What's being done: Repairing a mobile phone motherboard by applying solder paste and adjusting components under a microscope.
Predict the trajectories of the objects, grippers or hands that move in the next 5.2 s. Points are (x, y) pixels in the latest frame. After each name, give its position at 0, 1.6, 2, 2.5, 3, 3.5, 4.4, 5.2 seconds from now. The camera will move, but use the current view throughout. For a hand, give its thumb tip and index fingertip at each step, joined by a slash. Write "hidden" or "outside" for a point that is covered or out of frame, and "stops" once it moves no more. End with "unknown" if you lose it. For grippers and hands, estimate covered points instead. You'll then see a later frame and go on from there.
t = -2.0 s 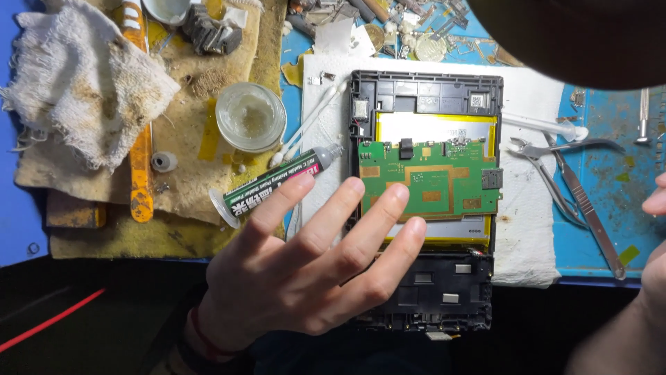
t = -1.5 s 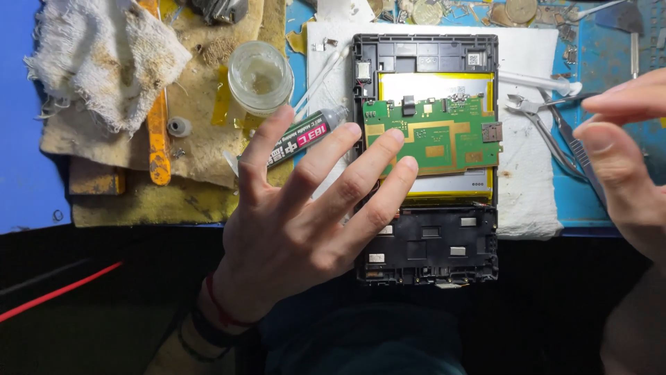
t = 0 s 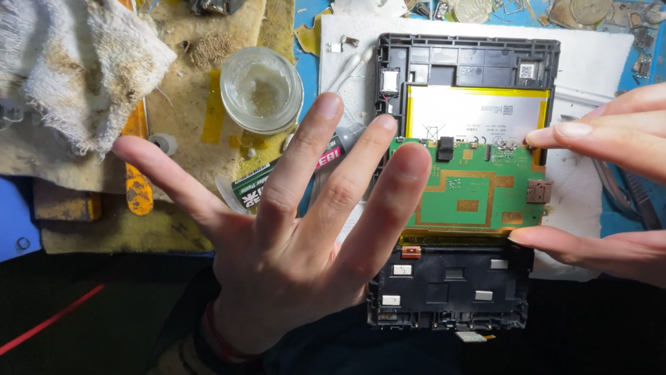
opened black phone chassis with battery: (460, 185) (456, 187) (522, 221) (509, 242) (507, 245) (521, 254) (597, 250) (608, 249)
green motherboard: (468, 185) (470, 185) (536, 229) (518, 253) (517, 249) (531, 257) (608, 260) (616, 244)
thin syringe with yellow needle hub: (583, 98) (583, 98) (583, 98) (593, 85) outside outside outside outside
metal tweezers: (637, 193) (637, 193) (637, 193) (637, 193) (637, 193) (653, 105) (631, 148) outside
small metal cutting pliers: (609, 182) (609, 182) (609, 182) (609, 182) (609, 182) outside outside outside
left hand: (423, 149)/(426, 143) (461, 266)/(403, 183) outside/(575, 328) outside outside outside outside outside
right hand: (525, 245)/(568, 118) (568, 236)/(576, 141) unknown

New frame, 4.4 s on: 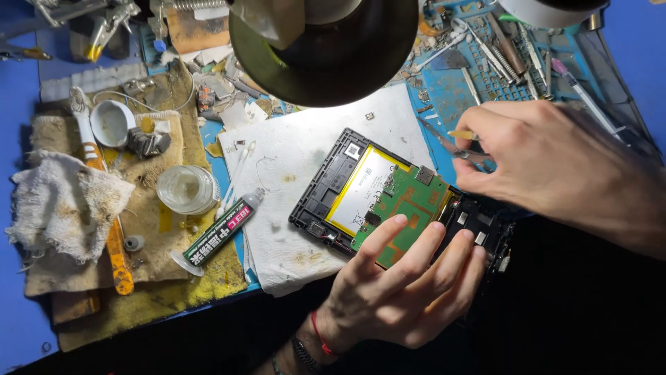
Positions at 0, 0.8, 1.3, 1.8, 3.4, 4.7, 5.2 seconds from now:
opened black phone chassis with battery: (401, 214) (402, 211) (407, 209) (405, 212) (421, 256) (423, 234) (411, 223)
green motherboard: (403, 217) (404, 206) (410, 204) (409, 207) (429, 236) (413, 230) (408, 219)
thin syringe with yellow needle hub: (473, 136) (520, 41) hidden hidden (536, 53) stops
metal tweezers: (450, 146) (480, 101) (497, 75) stops
small metal cutting pliers: (477, 158) (529, 51) (535, 75) hidden hidden hidden hidden
left hand: (472, 276)/(481, 253) (470, 236)/(473, 227) (476, 243)/(483, 225) (469, 243)/(480, 225) (443, 292)/(498, 279) (368, 325)/(365, 185) (303, 278)/(300, 256)
right hand: (461, 160)/(471, 149) (511, 43)/(529, 34) (527, 6)/(552, 25) (491, 20)/(507, 6) unknown

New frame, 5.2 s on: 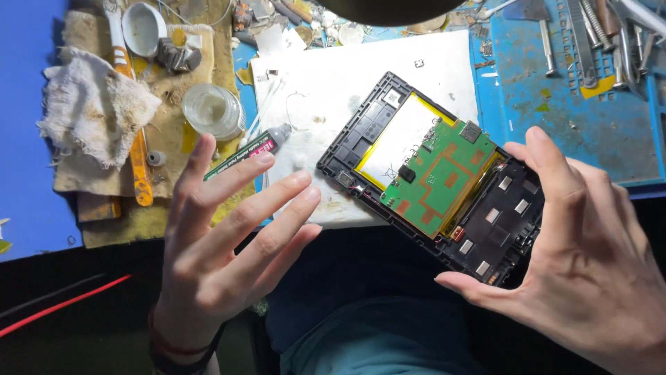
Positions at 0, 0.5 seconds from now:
left hand: (316, 219)/(317, 195) (294, 171)/(298, 177)
right hand: (448, 289)/(540, 131) (476, 260)/(522, 132)

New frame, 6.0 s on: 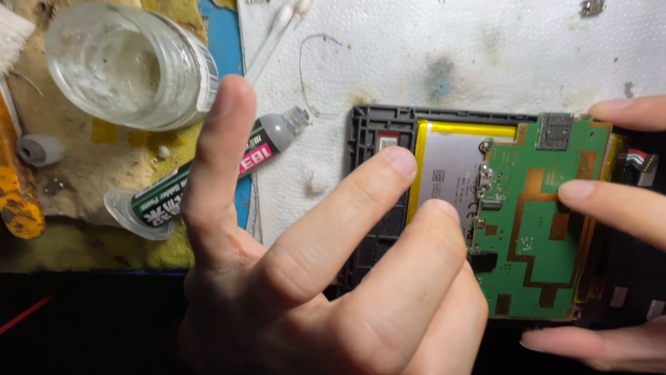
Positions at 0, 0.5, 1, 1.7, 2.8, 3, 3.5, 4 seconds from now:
opened black phone chassis with battery: (526, 217) (534, 236) (518, 229) (526, 255) (549, 270) (540, 291) (532, 323) (504, 342)
green motherboard: (539, 217) (545, 231) (530, 221) (534, 253) (543, 276) (539, 295) (538, 323) (492, 306)
left hand: (433, 256)/(469, 249) (443, 275)/(465, 266) (476, 299)/(475, 257) (466, 288)/(483, 277) (496, 355)/(495, 298) (479, 340)/(486, 303) (459, 361)/(492, 304) (454, 305)/(460, 276)

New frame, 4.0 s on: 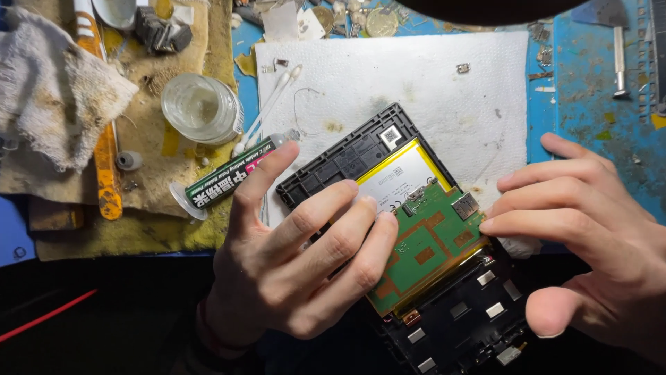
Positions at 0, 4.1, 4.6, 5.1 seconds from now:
opened black phone chassis with battery: (414, 250) (418, 256) (408, 267) (403, 264)
green motherboard: (419, 248) (434, 250) (408, 257) (403, 258)
thin syringe with yellow needle hub: hidden outside outside (620, 149)
left hand: (381, 226)/(390, 219) (403, 236)/(402, 227) (381, 216)/(379, 230) (375, 213)/(373, 232)
right hand: (546, 330)/(492, 225) outside unknown

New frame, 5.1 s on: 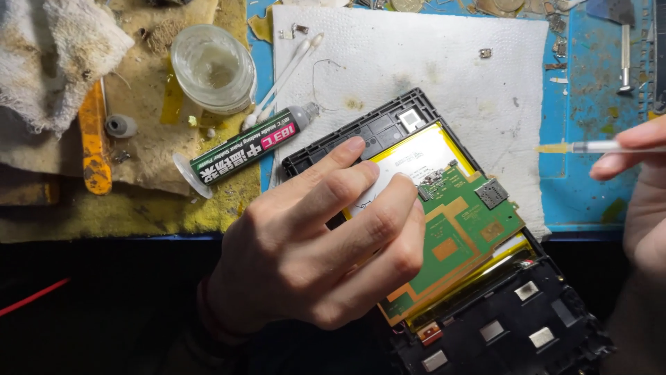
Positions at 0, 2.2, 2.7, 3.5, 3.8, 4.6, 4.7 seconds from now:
opened black phone chassis with battery: (442, 250) (450, 245) (449, 234) (445, 240) stops
green motherboard: (442, 244) (446, 232) (449, 228) (446, 233) stops
thin syringe with yellow needle hub: (609, 147) (556, 133) (546, 130) (541, 141) stops
left hand: (413, 195)/(405, 216) (409, 192)/(413, 205) (409, 191)/(416, 203) (401, 200)/(414, 205) (403, 199)/(412, 206) (400, 192)/(415, 203) (401, 197)/(412, 207)
right hand: outside/(637, 136) (567, 127)/(548, 121) (561, 122)/(528, 124) (550, 127)/(519, 133) stops

